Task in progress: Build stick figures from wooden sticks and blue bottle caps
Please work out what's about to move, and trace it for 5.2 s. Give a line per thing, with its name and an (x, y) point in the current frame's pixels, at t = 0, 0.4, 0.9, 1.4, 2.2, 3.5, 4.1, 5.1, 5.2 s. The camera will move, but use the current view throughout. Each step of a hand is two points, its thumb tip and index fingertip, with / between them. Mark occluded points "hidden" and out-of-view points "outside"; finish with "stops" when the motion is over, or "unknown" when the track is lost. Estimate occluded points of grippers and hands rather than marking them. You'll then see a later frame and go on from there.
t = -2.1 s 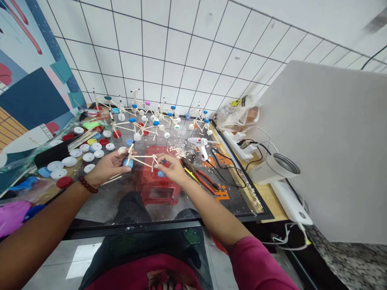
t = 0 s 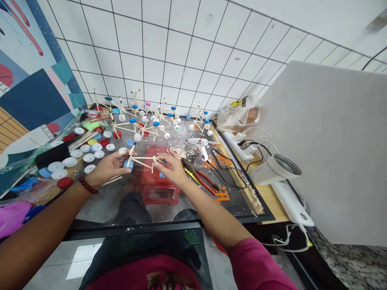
right hand: (153, 165)/(154, 162) (153, 164)/(155, 162) (153, 164)/(154, 162) (153, 164)/(154, 162) (153, 165)/(154, 162) (155, 163)/(154, 160) (156, 163)/(155, 160) (164, 154)/(163, 159) (165, 154)/(163, 158)

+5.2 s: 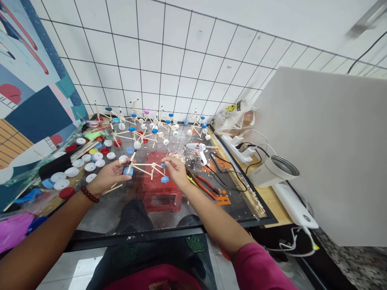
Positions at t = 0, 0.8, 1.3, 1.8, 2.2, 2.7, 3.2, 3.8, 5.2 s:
right hand: (164, 161)/(162, 164) (156, 170)/(158, 171) (155, 169)/(158, 170) (155, 168)/(158, 170) (155, 168)/(158, 169) (155, 172)/(156, 162) (154, 171)/(156, 166) (153, 170)/(155, 166) (164, 163)/(164, 152)

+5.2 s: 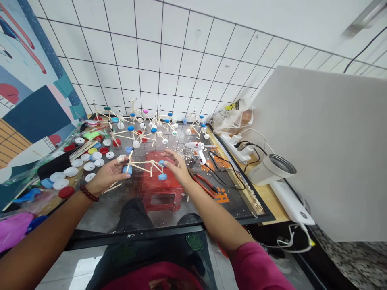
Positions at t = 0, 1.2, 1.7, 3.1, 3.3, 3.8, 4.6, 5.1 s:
white hot glue gun: (198, 147) (198, 147) (195, 147) (169, 153) (169, 153) (171, 153) (169, 156) (169, 155)
right hand: (163, 162)/(163, 151) (196, 162)/(200, 159) (193, 153)/(199, 151) (171, 158)/(175, 157) (170, 157)/(175, 156) (173, 158)/(177, 157) (171, 160)/(172, 164) (171, 159)/(173, 159)

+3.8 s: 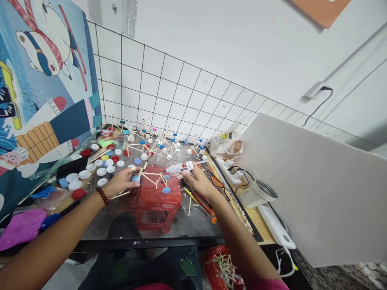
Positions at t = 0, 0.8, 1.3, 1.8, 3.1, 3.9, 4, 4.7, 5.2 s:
white hot glue gun: (181, 168) (179, 170) (179, 169) (181, 170) (197, 164) (201, 169) stops
right hand: (183, 172)/(184, 172) (181, 174)/(180, 178) (181, 173)/(181, 173) (182, 174)/(184, 175) (194, 168)/(192, 168) (204, 176)/(211, 173) (199, 173)/(201, 173) (172, 176)/(170, 177) (165, 183)/(168, 181)

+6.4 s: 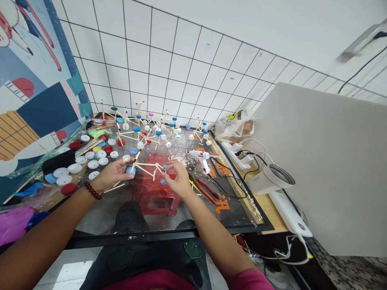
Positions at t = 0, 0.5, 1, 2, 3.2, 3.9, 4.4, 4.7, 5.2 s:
right hand: (163, 173)/(166, 172) (168, 169)/(169, 169) (166, 171)/(168, 166) (175, 172)/(171, 163) (174, 173)/(169, 164) (170, 168)/(168, 164) (173, 168)/(170, 161) (174, 168)/(170, 160) (186, 157)/(182, 157)

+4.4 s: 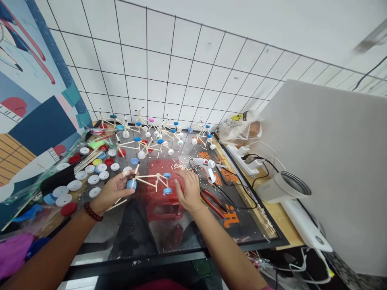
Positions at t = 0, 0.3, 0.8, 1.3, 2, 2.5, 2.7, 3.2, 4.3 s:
right hand: (177, 181)/(173, 173) (178, 181)/(173, 172) (190, 168)/(186, 167) (178, 165)/(177, 168) (184, 157)/(185, 160) (188, 164)/(180, 161) (182, 164)/(178, 164) (174, 169)/(172, 168) (159, 187)/(154, 186)

